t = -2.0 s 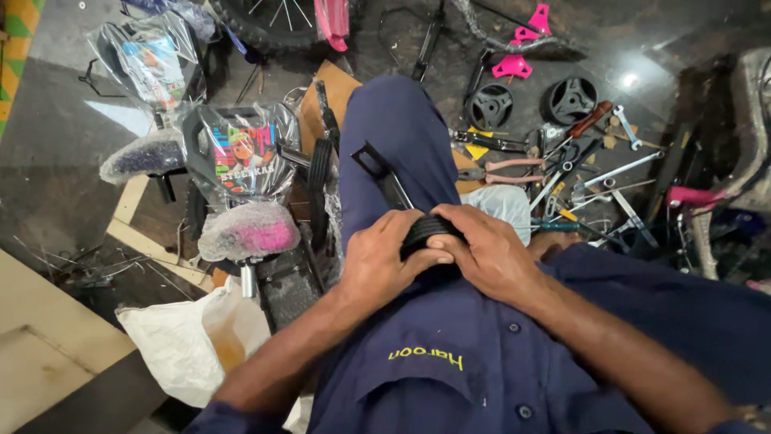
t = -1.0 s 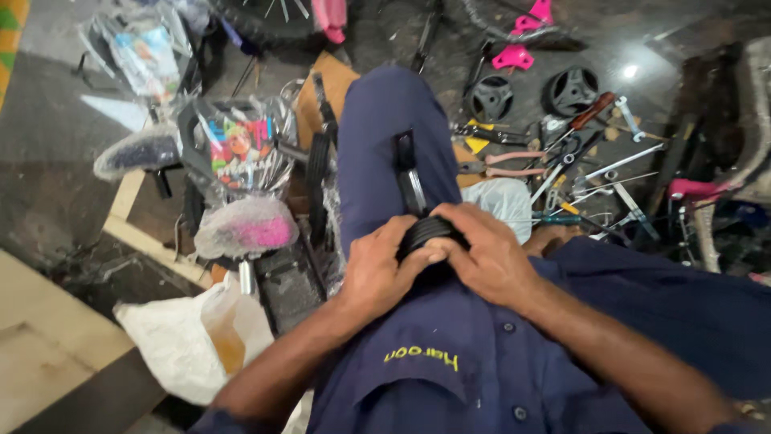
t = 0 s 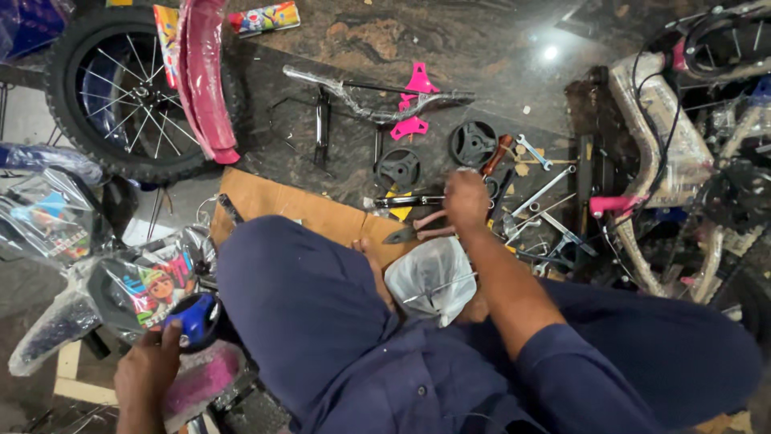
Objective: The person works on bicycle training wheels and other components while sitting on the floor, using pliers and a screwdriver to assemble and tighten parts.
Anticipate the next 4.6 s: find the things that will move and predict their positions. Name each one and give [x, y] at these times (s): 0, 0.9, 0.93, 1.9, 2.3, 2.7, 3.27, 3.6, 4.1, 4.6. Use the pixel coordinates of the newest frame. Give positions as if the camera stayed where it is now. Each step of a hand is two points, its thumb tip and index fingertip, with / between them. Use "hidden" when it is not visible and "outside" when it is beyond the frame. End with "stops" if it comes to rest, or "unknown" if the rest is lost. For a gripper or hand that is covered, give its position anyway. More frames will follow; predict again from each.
black training wheel with blue hub and bracket: [190, 318] [220, 302] stops
small clear plastic hardware packet: [466, 172] [470, 169] [468, 168] [450, 208] [468, 222] [457, 225] [465, 230] [466, 231] [467, 233] [513, 208]
left hand: [177, 323]/[166, 335] [383, 188]/[372, 173] [391, 185]/[381, 171] [429, 197]/[434, 196] [254, 192]/[275, 168] [457, 225]/[454, 229] [457, 227]/[456, 222] [470, 240]/[450, 241] [466, 238]/[447, 243] [487, 319]/[483, 311]
right hand: [452, 187]/[449, 179] [482, 178]/[479, 171] [481, 178]/[478, 173] [468, 221]/[467, 190] [480, 231]/[475, 219] [470, 240]/[464, 225] [466, 243]/[463, 228] [468, 241]/[464, 232] [460, 236]/[454, 232] [508, 201]/[505, 195]

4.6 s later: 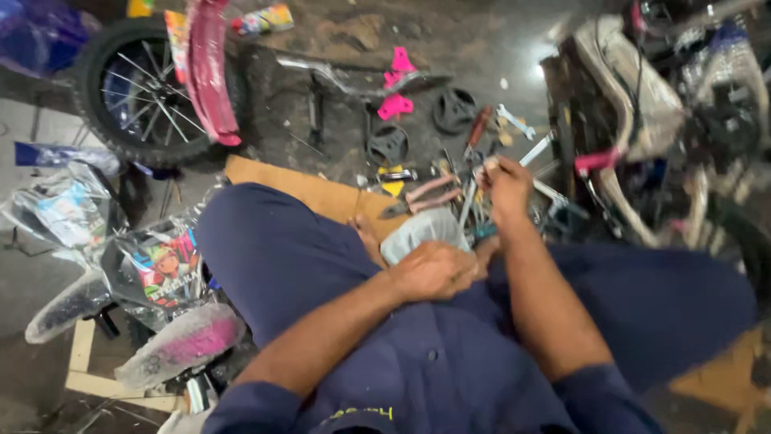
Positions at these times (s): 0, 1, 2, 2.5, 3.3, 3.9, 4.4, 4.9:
small clear plastic hardware packet: [484, 172] [428, 140] [426, 141] [427, 143] [380, 113] [59, 362] hidden hidden
black metal training wheel bracket with axle bolt: [399, 176] [399, 176] [399, 176] [399, 176] [399, 176] [374, 173] [363, 123] [327, 85]
left hand: [461, 269]/[457, 262] [355, 67]/[341, 82] [352, 72]/[339, 87] [352, 75]/[341, 88] [370, 110]/[367, 105] [86, 340]/[44, 341] [312, 125]/[261, 88] [339, 94]/[309, 56]
right hand: [480, 166]/[477, 161] [432, 137]/[432, 132] [431, 142]/[433, 138] [435, 144]/[441, 140] [393, 119]/[393, 111] [405, 184]/[406, 173] [380, 160]/[376, 157] [426, 137]/[423, 130]

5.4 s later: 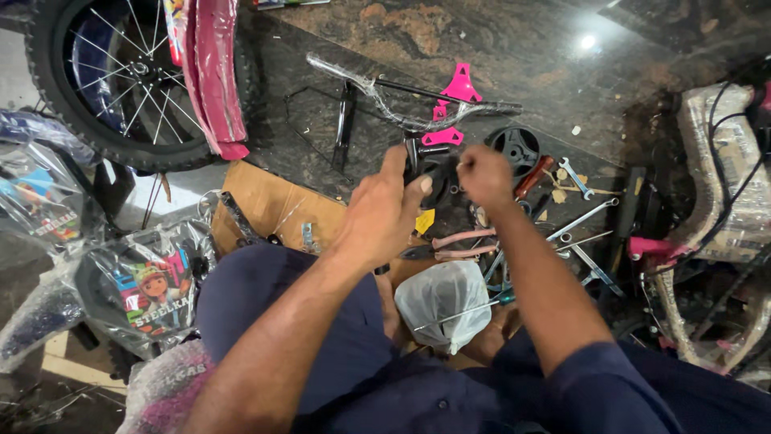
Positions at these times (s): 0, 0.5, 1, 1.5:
black metal training wheel bracket with axle bolt: [406, 181] [431, 196] [430, 203] [425, 208]
small metal washer: [461, 157] [489, 163] [478, 174] [451, 178]
left hand: [425, 181]/[408, 171] [439, 202]/[429, 160] [441, 210]/[433, 176] [440, 212]/[437, 184]
right hand: [466, 163]/[466, 159] [479, 179]/[496, 166] [469, 192]/[495, 166] [449, 208]/[459, 150]

